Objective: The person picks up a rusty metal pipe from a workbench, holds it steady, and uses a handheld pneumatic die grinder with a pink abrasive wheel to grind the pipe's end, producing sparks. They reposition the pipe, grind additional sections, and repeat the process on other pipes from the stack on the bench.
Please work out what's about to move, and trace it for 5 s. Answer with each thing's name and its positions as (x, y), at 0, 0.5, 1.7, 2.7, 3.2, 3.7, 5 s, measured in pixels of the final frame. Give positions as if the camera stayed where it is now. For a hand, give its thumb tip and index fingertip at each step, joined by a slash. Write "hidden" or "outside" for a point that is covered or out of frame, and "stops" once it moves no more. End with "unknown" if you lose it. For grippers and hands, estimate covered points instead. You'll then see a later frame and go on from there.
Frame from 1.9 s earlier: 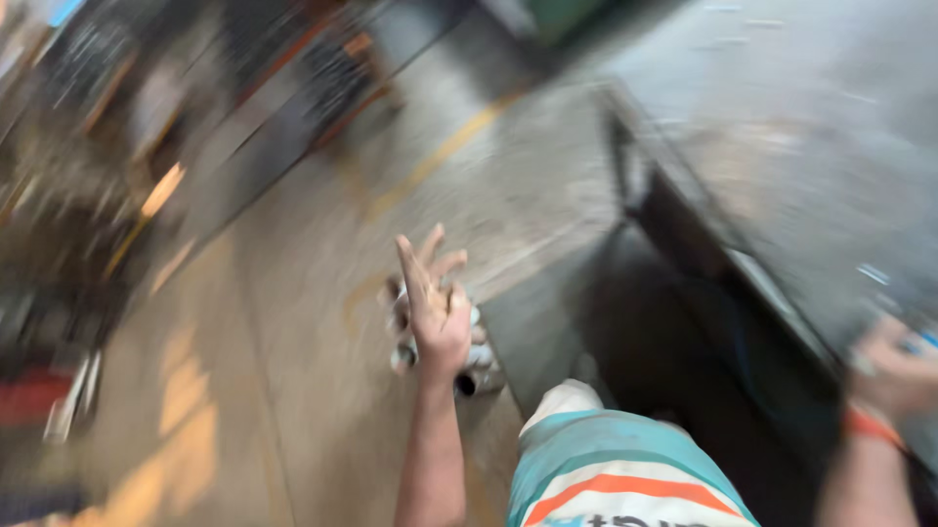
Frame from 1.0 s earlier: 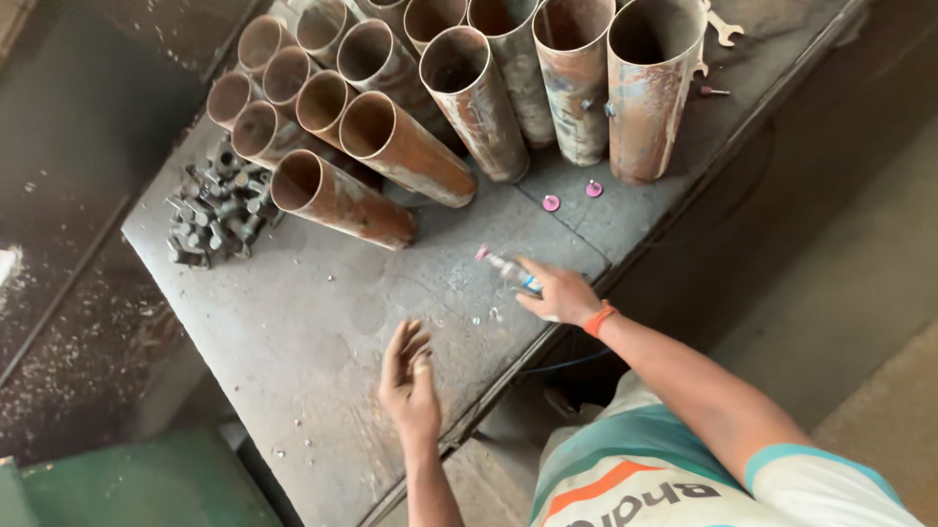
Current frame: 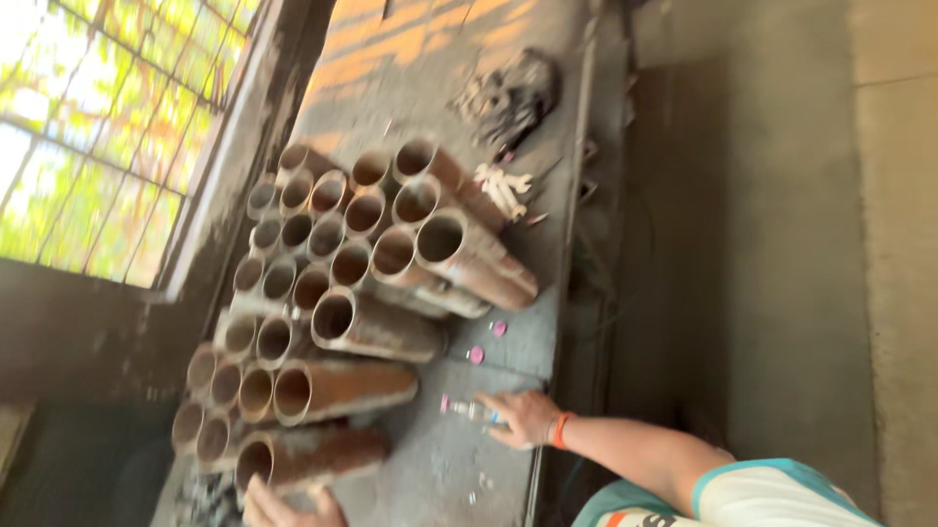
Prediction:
rusty metal pipe: (311, 458) (314, 455) outside outside outside outside outside
pneumatic die grinder with pink wheel: (481, 413) (486, 412) (495, 404) (501, 402) (512, 385) hidden (554, 525)
left hand: (307, 483)/(249, 473) (328, 484)/(270, 474) outside outside outside outside outside
right hand: (492, 433)/(478, 394) (497, 431)/(484, 393) (502, 425)/(486, 388) (507, 419)/(491, 384) (523, 404)/(512, 377) unknown

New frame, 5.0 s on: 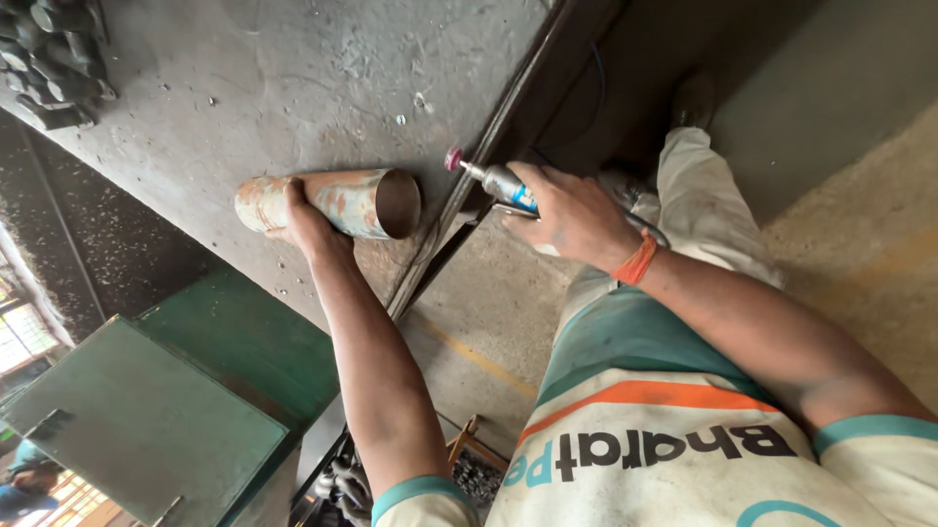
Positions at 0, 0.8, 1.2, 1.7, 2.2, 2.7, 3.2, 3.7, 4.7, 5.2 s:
rusty metal pipe: (330, 203) (344, 203) (346, 195) (380, 200) stops
pneumatic die grinder with pink wheel: (503, 184) (514, 143) (503, 202) (515, 220) (508, 212) (511, 211) (515, 225) (514, 244) (498, 257) (496, 244)
left hand: (296, 181)/(268, 226) (313, 173)/(275, 226) (323, 171)/(287, 227) (363, 175)/(313, 235) (361, 176)/(314, 236) (361, 177)/(315, 236) (360, 179)/(314, 236) stops
right hand: (507, 220)/(511, 167) (508, 176)/(511, 124) (509, 230)/(480, 167) (528, 246)/(489, 194) (524, 227)/(479, 199) (526, 227)/(485, 195) (527, 240)/(491, 205) (520, 260)/(490, 218) (507, 277)/(481, 233) (505, 265)/(477, 220)

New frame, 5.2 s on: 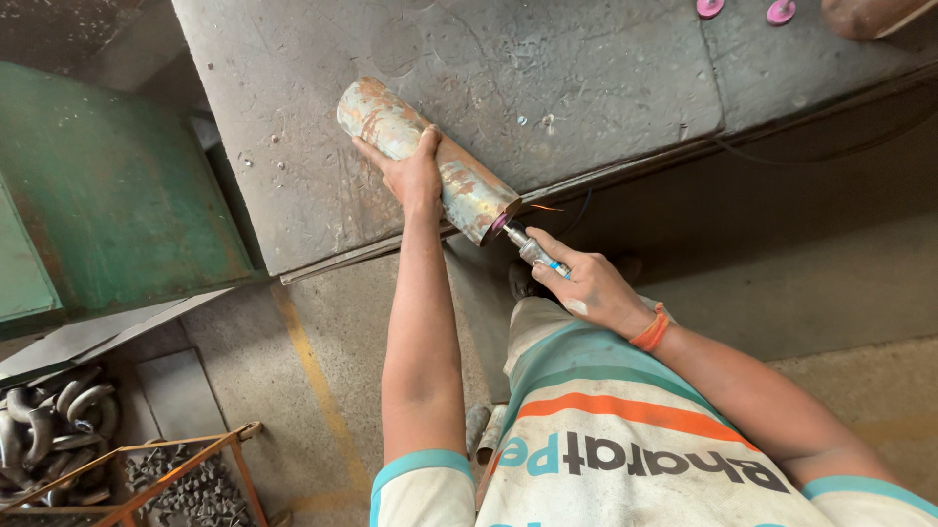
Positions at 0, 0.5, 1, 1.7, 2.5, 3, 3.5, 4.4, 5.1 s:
pneumatic die grinder with pink wheel: (536, 253) (548, 241) (551, 255) (552, 239) (521, 274) (517, 278) (539, 257) (556, 234) (520, 287)
right hand: (536, 272)/(531, 227) (548, 258)/(546, 214) (550, 272)/(551, 228) (552, 256)/(551, 211) (524, 293)/(515, 245) (521, 297)/(511, 252) (538, 271)/(537, 233) (555, 251)/(558, 208) (526, 307)/(513, 258)

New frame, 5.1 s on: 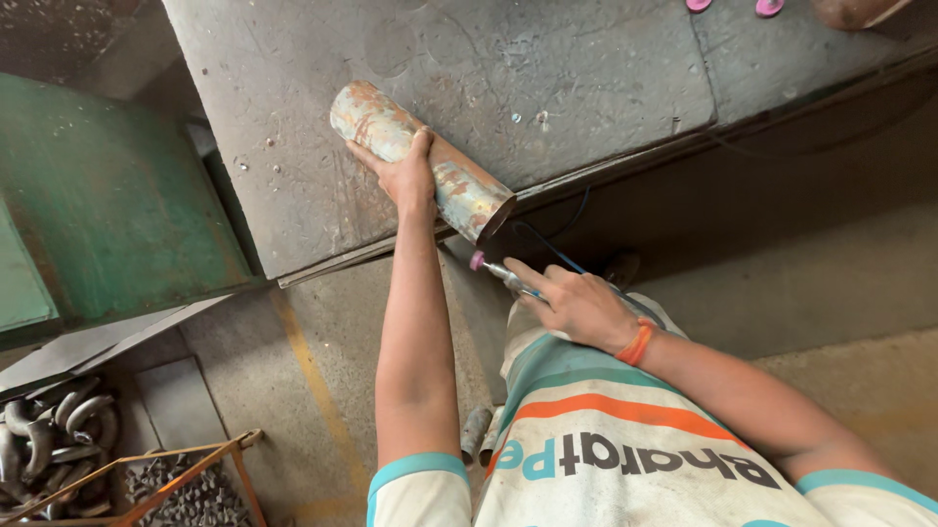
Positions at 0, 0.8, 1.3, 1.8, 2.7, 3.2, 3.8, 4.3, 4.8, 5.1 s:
rusty metal pipe: (422, 161) (407, 140) (414, 135) (423, 163) stops
pneumatic die grinder with pink wheel: (517, 284) (630, 232) (568, 287) (562, 279) (538, 256) (531, 261) (521, 273) (512, 281) stops
left hand: (427, 135)/(344, 144) (410, 171)/(449, 131) (426, 101)/(340, 83) (425, 131)/(337, 130) stops
right hand: (524, 304)/(510, 255) (607, 254)/(646, 206) (555, 306)/(585, 261) (553, 299)/(566, 248) (536, 271)/(534, 229) (532, 278)/(531, 236) (519, 289)/(519, 245) (510, 296)/(509, 254) stops

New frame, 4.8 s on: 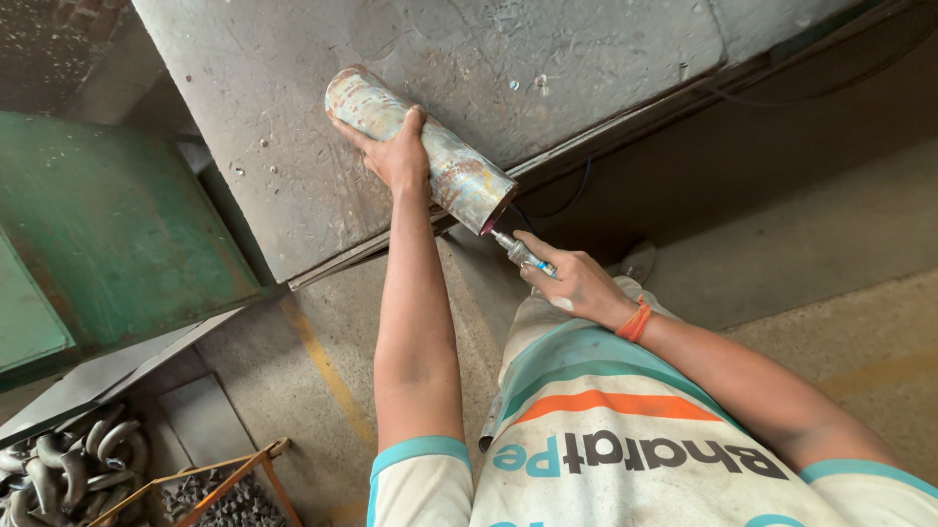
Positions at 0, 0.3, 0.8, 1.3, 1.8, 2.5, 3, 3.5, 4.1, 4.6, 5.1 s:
pneumatic die grinder with pink wheel: (525, 255) (527, 251) (537, 238) (544, 232) (569, 226) (538, 240) (523, 261) (516, 268) (534, 243) (545, 233) (544, 229)
right hand: (525, 273)/(518, 231) (528, 268)/(522, 226) (538, 256)/(535, 214) (542, 247)/(541, 206) (567, 240)/(569, 197) (539, 261)/(535, 210) (526, 281)/(517, 233) (523, 287)/(510, 244) (537, 258)/(534, 220) (546, 248)/(545, 210) (546, 245)/(546, 207)

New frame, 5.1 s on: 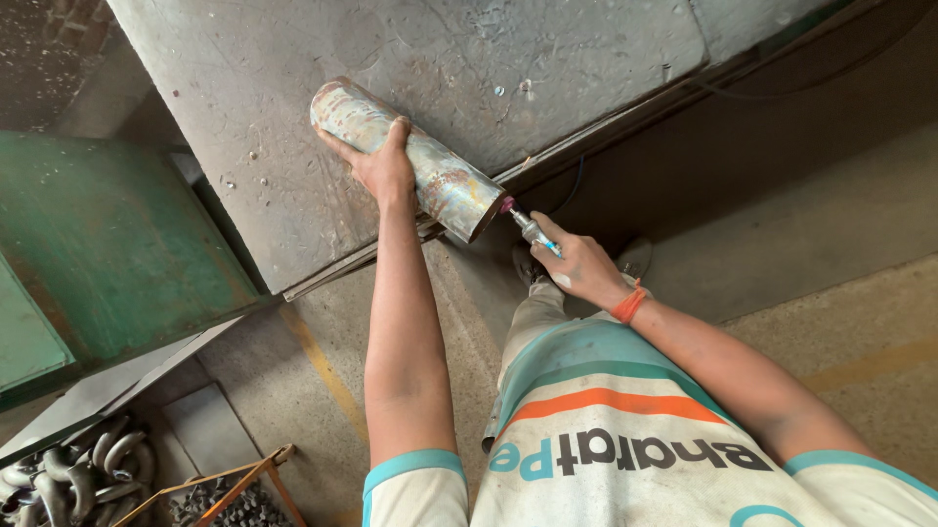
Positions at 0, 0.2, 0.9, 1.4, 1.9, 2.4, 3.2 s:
pneumatic die grinder with pink wheel: (535, 233) (542, 228) (526, 248) (544, 223) (524, 250) (506, 268) (580, 164)
left hand: (404, 128)/(312, 134) (404, 126)/(311, 133) (403, 126)/(311, 132) (402, 126)/(312, 132) (403, 125)/(311, 132) (405, 127)/(312, 132) (410, 133)/(342, 131)
right hand: (537, 249)/(536, 211) (541, 242)/(542, 203) (527, 264)/(524, 215) (543, 238)/(547, 201) (525, 265)/(524, 230) (516, 291)/(503, 245) (567, 184)/(586, 131)

